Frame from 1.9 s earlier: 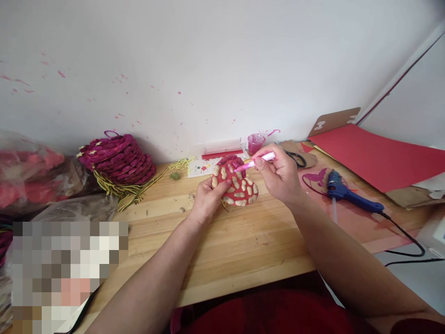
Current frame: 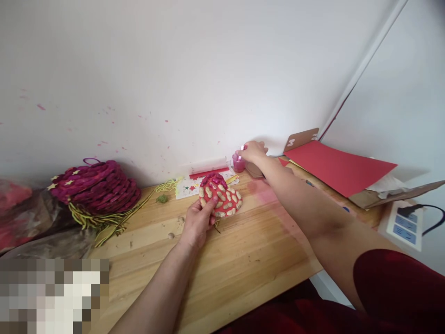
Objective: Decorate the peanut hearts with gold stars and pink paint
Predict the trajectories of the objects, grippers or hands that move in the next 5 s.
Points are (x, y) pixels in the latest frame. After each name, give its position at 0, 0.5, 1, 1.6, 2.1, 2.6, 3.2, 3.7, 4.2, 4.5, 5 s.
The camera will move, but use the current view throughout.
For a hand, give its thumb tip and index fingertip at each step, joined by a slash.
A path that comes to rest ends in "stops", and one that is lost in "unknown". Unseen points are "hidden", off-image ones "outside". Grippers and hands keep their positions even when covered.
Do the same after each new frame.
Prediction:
red heart with peanut shells: (220, 196) (221, 195) (229, 203) (231, 209) (230, 209) (228, 208) (227, 210) (225, 209) (224, 209) (225, 208) (228, 206)
white and pink paintbrush: (241, 151) (243, 152) (246, 172) (244, 177) (242, 182) (240, 188) (236, 192) (234, 192) (233, 196) (236, 191) (241, 186)
left hand: (222, 195)/(214, 203) (224, 197)/(218, 206) (227, 201)/(216, 210) (227, 204)/(218, 210) (229, 205)/(223, 207) (228, 202)/(223, 205) (228, 205)/(223, 209) (226, 207)/(219, 216) (225, 206)/(215, 217) (226, 204)/(221, 208) (224, 201)/(219, 203)
right hand: (236, 152)/(241, 154) (235, 155)/(241, 156) (249, 161)/(249, 168) (245, 171)/(245, 174) (242, 178)/(243, 181) (237, 185)/(239, 186) (233, 192)/(235, 193) (230, 193)/(233, 196) (228, 197)/(231, 200) (233, 191)/(235, 194) (239, 182)/(242, 185)

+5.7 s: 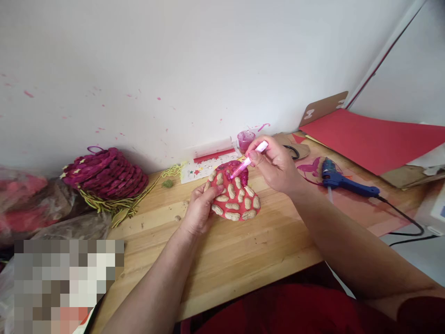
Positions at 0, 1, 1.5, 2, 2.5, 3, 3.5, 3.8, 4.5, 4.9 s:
red heart with peanut shells: (234, 192) (233, 192) (234, 195) (236, 196) (234, 200) (233, 200) (234, 199) (236, 203) (236, 197) (234, 196)

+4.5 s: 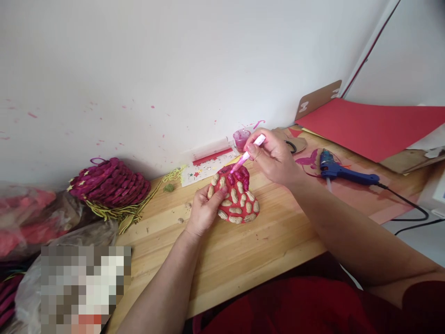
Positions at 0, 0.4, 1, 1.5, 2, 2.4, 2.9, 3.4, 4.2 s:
white and pink paintbrush: (248, 154) (244, 158) (243, 159) (244, 158) (241, 161) (246, 155) stops
right hand: (245, 146)/(247, 151) (242, 153)/(245, 155) (240, 154)/(244, 156) (240, 154)/(243, 157) (238, 157)/(241, 159) (246, 147)/(248, 152) (249, 144)/(250, 149) stops

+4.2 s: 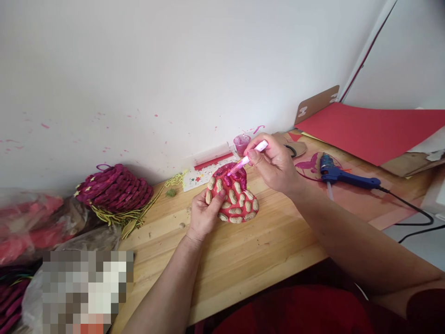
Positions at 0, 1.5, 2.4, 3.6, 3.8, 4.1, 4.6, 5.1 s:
red heart with peanut shells: (233, 195) (220, 185) (220, 180) (226, 190) stops
white and pink paintbrush: (248, 159) (259, 126) (245, 135) (239, 170) (238, 171) stops
left hand: (225, 190)/(224, 196) (220, 181)/(217, 189) (217, 181)/(218, 191) (225, 190)/(225, 195) (225, 191)/(225, 195) (225, 191)/(225, 196) (226, 191)/(224, 198) (227, 192)/(224, 200)
right hand: (247, 150)/(248, 156) (257, 119)/(258, 126) (240, 136)/(244, 139) (235, 170)/(238, 171) (235, 170)/(237, 172) (232, 176)/(235, 178) stops

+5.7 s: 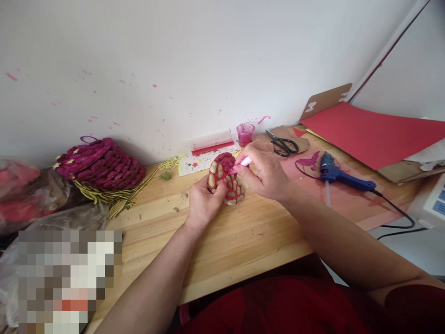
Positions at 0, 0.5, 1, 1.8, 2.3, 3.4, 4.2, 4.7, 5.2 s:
red heart with peanut shells: (226, 180) (228, 179) (227, 178) (228, 174) (227, 173) (223, 170) (226, 177) stops
white and pink paintbrush: (241, 165) (245, 158) (251, 151) (254, 148) (251, 151) (249, 155) stops
left hand: (227, 181)/(224, 186) (228, 180)/(225, 185) (229, 176)/(223, 183) (226, 175)/(223, 180) (225, 173)/(222, 177) (222, 170)/(219, 170) (224, 173)/(222, 173) stops
right hand: (234, 165)/(238, 167) (241, 154)/(244, 157) (248, 143)/(253, 148) (253, 143)/(255, 146) (250, 148)/(251, 151) (247, 152)/(248, 156) stops

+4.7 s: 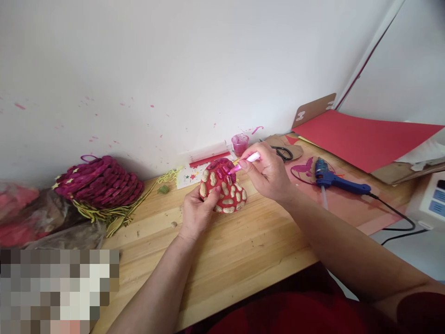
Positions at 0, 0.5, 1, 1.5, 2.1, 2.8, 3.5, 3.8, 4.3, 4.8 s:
white and pink paintbrush: (244, 163) (243, 165) (239, 171) (239, 172) (237, 177) stops
left hand: (223, 186)/(220, 187) (223, 186)/(220, 187) (222, 188)/(219, 190) (220, 188)/(218, 190) (218, 188)/(215, 191) (217, 187)/(213, 193) (214, 182)/(212, 186) (214, 183)/(212, 186) (214, 183)/(212, 185) (214, 184)/(213, 188)
right hand: (241, 160)/(244, 163) (240, 162)/(243, 165) (233, 170)/(238, 172) (233, 171)/(237, 173) (229, 177)/(234, 179) (228, 180)/(232, 182) (232, 174)/(236, 176) stops

